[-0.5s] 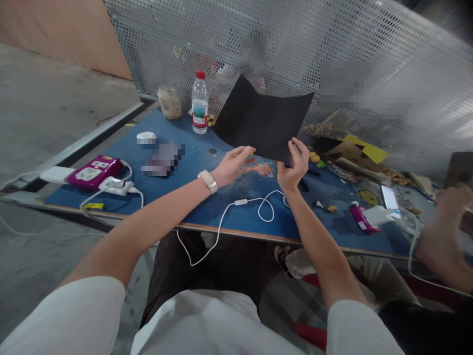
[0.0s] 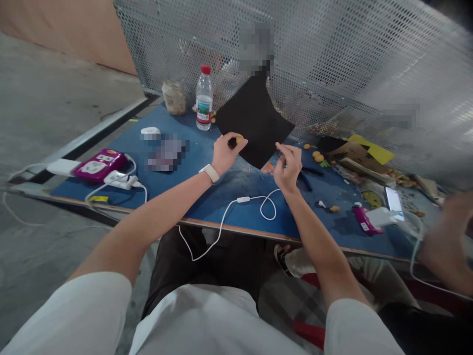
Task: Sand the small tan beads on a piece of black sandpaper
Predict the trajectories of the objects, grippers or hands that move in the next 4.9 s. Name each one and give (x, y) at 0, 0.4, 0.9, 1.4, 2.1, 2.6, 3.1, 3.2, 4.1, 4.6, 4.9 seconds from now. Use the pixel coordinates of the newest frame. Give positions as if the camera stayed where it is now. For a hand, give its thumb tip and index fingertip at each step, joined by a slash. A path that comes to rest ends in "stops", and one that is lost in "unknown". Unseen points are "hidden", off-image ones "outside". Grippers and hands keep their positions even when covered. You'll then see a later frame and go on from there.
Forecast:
black sandpaper sheet: (255, 120) (276, 143) (251, 119) (269, 129) (260, 132) (259, 121) (231, 121) (230, 123) (167, 103) (172, 113) (199, 100)
small tan bead: (239, 140) (255, 158) (280, 148) (277, 149) (254, 164) (262, 162) (252, 210) (261, 219) hidden hidden hidden
white cable with inline switch: (243, 199) (243, 199) (243, 199) (243, 199) (243, 199) (243, 199) (250, 217) (261, 228) (270, 232) stops
left hand: (244, 141)/(243, 140) (258, 161)/(258, 157) (240, 150)/(244, 136) (255, 135)/(237, 109) (248, 153)/(250, 152) (239, 139)/(239, 139) (234, 142)/(237, 140) (233, 146)/(235, 143) (192, 138)/(192, 141) (195, 144)/(197, 143) (215, 126)/(218, 124)
right hand: (279, 157)/(271, 142) (255, 162)/(251, 153) (278, 149)/(285, 142) (273, 149)/(276, 145) (252, 165)/(252, 160) (254, 167)/(254, 161) (249, 215)/(250, 213) (258, 223)/(259, 223) (262, 177)/(266, 181) (259, 160)/(258, 165) (255, 163)/(257, 165)

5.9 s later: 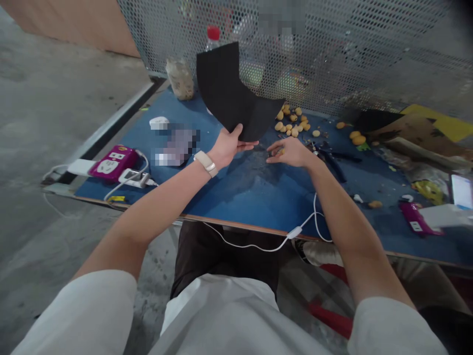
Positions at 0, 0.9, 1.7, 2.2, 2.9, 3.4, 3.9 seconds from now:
black sandpaper sheet: (235, 97) (221, 82) (213, 74) (212, 70) (222, 78) (258, 104) (240, 138)
left hand: (245, 121)/(247, 122) (236, 106)/(236, 107) (228, 105)/(229, 102) (222, 105)/(225, 102) (235, 110)/(236, 108) (255, 131)/(256, 128) (219, 101)/(213, 91)
right hand: (263, 161)/(264, 154) (274, 151)/(271, 147) (265, 137)/(262, 140) (245, 145)/(243, 146) (278, 130)/(276, 135) (295, 110)/(294, 126) unknown

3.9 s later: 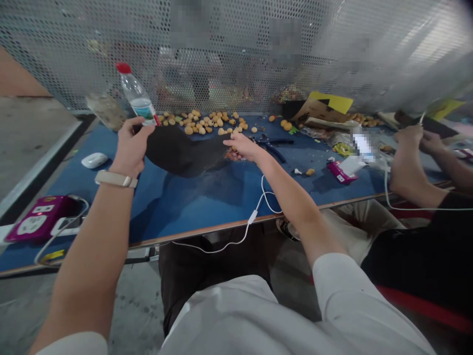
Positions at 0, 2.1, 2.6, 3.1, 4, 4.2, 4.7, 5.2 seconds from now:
black sandpaper sheet: (188, 153) hidden (157, 78) (158, 66) (187, 87) (188, 89) (199, 92) (203, 99)
silver scissors: hidden (295, 131) (247, 153) (235, 150) (213, 145) (215, 146) (219, 140) (220, 139)

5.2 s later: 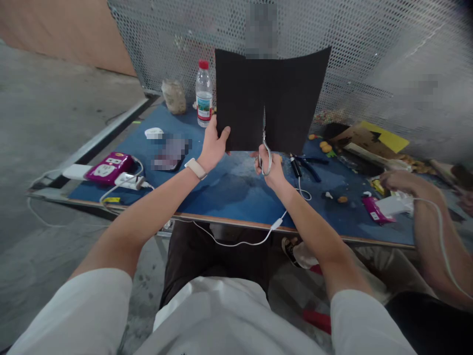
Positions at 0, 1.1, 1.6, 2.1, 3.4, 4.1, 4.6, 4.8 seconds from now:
black sandpaper sheet: (268, 103) (271, 118) (275, 121) (278, 124) (269, 149) (279, 148) stops
black sandpaper half sheet: hidden hidden hidden hidden (254, 100) (248, 130) (237, 147) (238, 147)
silver scissors: (265, 142) (275, 138) (279, 137) (291, 129) (294, 134) (305, 134) (310, 141) (320, 136)
left hand: (233, 122)/(227, 116) (241, 133)/(238, 128) unknown
right hand: (256, 140)/(250, 156) (271, 133)/(258, 152) (272, 132)/(262, 153) (278, 128)/(266, 149) (296, 134)/(274, 161) (294, 139)/(301, 146) (304, 149)/(305, 149) (309, 145)/(311, 146)

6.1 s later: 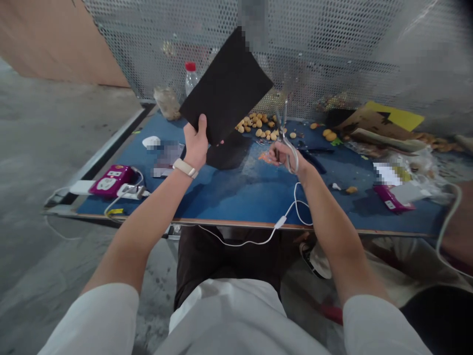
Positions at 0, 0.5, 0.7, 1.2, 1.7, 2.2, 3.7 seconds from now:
black sandpaper sheet: (226, 87) (246, 101) (247, 102) (248, 104) (253, 112) (258, 117) (252, 121)
silver scissors: (285, 138) (262, 150) stops
left hand: (201, 107)/(212, 115) (219, 115)/(219, 116) (219, 116)/(221, 116) (223, 119)/(222, 119) (227, 123)/(226, 124) (228, 127)/(232, 129) (232, 128)/(234, 127)
right hand: (273, 140)/(275, 155) (250, 155)/(263, 170) (249, 152)/(263, 169) (248, 150)/(267, 166) (246, 150)/(263, 167) (247, 146)/(259, 170) (245, 151)/(261, 164)

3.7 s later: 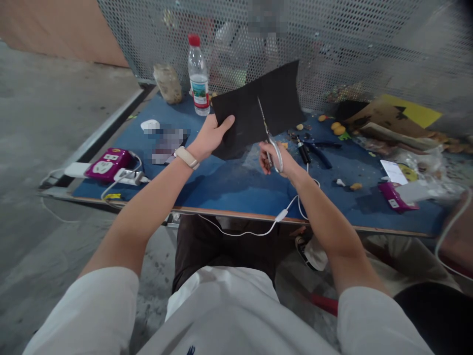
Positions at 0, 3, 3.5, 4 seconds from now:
black sandpaper sheet: (259, 108) hidden (244, 134) hidden
small brown-backed sandpaper piece: hidden (291, 140) (288, 140) (299, 124)
silver scissors: (268, 136) hidden (349, 156) (349, 156)
right hand: (249, 140)/(265, 156) (343, 144)/(346, 143) (294, 140)/(299, 140) (301, 132)/(300, 128)

